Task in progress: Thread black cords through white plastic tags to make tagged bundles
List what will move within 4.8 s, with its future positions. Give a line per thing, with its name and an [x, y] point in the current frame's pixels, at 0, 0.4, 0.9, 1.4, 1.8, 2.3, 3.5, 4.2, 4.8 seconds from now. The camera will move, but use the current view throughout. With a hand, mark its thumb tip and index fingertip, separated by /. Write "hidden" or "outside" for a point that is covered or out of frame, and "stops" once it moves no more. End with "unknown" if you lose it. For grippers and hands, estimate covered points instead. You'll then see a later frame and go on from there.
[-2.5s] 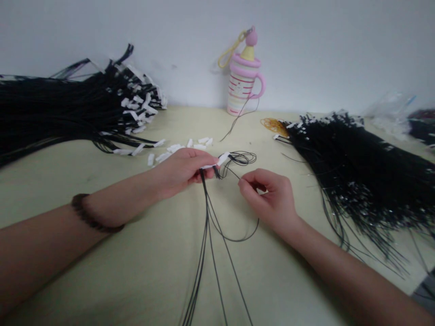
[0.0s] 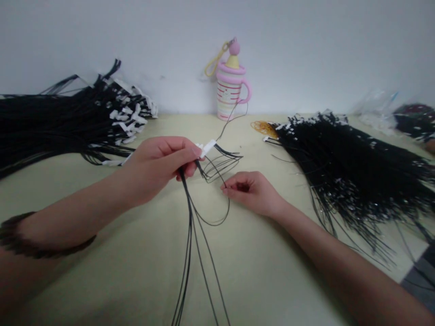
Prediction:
black cord bundle with white plastic tags: [199, 168] [212, 208] [210, 190] [208, 189] [207, 184] [205, 181] [211, 186] [197, 175] [211, 195]
left hand: [200, 153]/[197, 165] [215, 202]/[204, 213] [216, 181]/[211, 192] [215, 178]/[210, 188] [213, 175]/[208, 185] [212, 170]/[207, 182] [215, 176]/[211, 188] [203, 161]/[196, 175] [218, 189]/[212, 199]
right hand: [224, 190]/[223, 193] [243, 168]/[237, 161] [204, 209]/[208, 220] [218, 197]/[215, 197] [344, 125]/[323, 125] [240, 174]/[237, 175] [225, 184]/[223, 185] [226, 190]/[224, 190] [246, 169]/[246, 167]

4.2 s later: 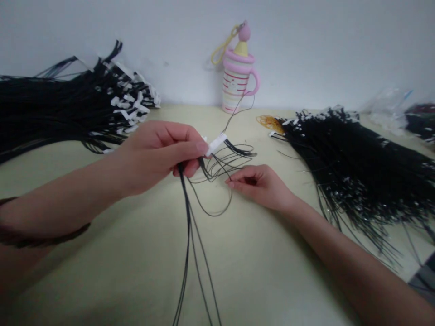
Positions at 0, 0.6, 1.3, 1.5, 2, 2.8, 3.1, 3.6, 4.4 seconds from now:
black cord bundle with white plastic tags: [203, 168] [216, 189] [214, 181] [214, 181] [214, 180] [214, 177] [214, 177] [212, 174] [212, 173]
left hand: [211, 153]/[203, 167] [223, 183]/[217, 193] [222, 170]/[216, 184] [221, 170]/[216, 182] [220, 169]/[215, 180] [221, 167]/[217, 177] [220, 167]/[218, 177] [218, 163]/[215, 175] [216, 163]/[215, 173]
right hand: [231, 184]/[229, 184] [254, 164]/[253, 162] [213, 206]/[214, 219] [216, 208]/[213, 218] [220, 204]/[217, 210] [249, 185]/[242, 188] [349, 127]/[311, 138] [255, 162]/[250, 161] [237, 180]/[232, 185]

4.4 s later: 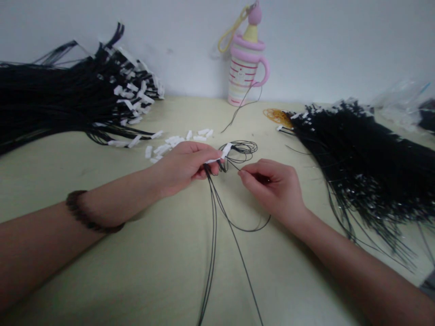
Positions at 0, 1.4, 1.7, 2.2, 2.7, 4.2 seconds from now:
black cord bundle with white plastic tags: [220, 167] [228, 178] [218, 160] [232, 192] [222, 178] [220, 167]
left hand: [223, 156]/[222, 167] [232, 169]/[229, 182] [223, 148]/[218, 164] [231, 195]/[226, 205] [229, 169]/[221, 181] [223, 156]/[219, 166]
right hand: [246, 175]/[240, 179] [239, 178]/[235, 185] [235, 182]/[231, 181] [273, 148]/[275, 133] [219, 199]/[219, 208] [249, 172]/[247, 176]

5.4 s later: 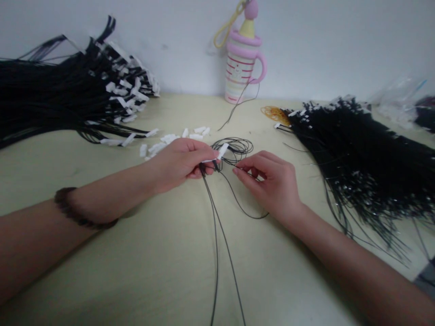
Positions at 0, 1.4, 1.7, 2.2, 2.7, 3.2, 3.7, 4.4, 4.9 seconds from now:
black cord bundle with white plastic tags: [217, 166] [222, 167] [213, 151] [229, 188] [221, 171] [218, 166] [217, 162] [217, 163] [222, 169]
left hand: [220, 155]/[217, 165] [223, 157]/[220, 168] [211, 131]/[212, 142] [230, 188]/[224, 199] [225, 164]/[219, 175] [221, 158]/[219, 167] [218, 153]/[214, 161] [218, 153]/[212, 163] [223, 159]/[218, 172]
right hand: [243, 169]/[237, 170] [234, 182]/[231, 179] [247, 177]/[241, 181] [270, 142]/[270, 142] [218, 206]/[219, 209] [335, 132]/[307, 165] [262, 159]/[256, 159] [238, 182]/[239, 193] [233, 175]/[231, 178]

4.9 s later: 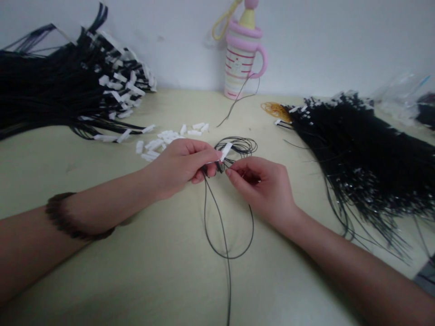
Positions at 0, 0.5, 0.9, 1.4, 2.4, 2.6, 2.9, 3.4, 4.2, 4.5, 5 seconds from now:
black cord bundle with white plastic tags: [220, 166] [219, 164] [220, 165] [221, 167] [223, 167] [223, 168] [223, 169] [214, 151] [218, 164] [225, 156] [223, 157]
left hand: [222, 155]/[216, 169] [221, 154]/[214, 168] [222, 156]/[217, 169] [223, 157]/[217, 170] [224, 157]/[217, 172] [225, 158]/[219, 173] [224, 159]/[219, 174] [216, 138]/[209, 152] [220, 160]/[213, 171] [220, 158]/[212, 168] [218, 154]/[209, 164]
right hand: [232, 173]/[230, 175] [232, 171]/[234, 173] [233, 171]/[234, 174] [234, 169]/[233, 174] [232, 172]/[231, 175] [233, 171]/[232, 175] [231, 173]/[229, 176] [233, 179]/[229, 180] [215, 218]/[209, 220] [304, 118]/[298, 117] [268, 145]/[266, 144]

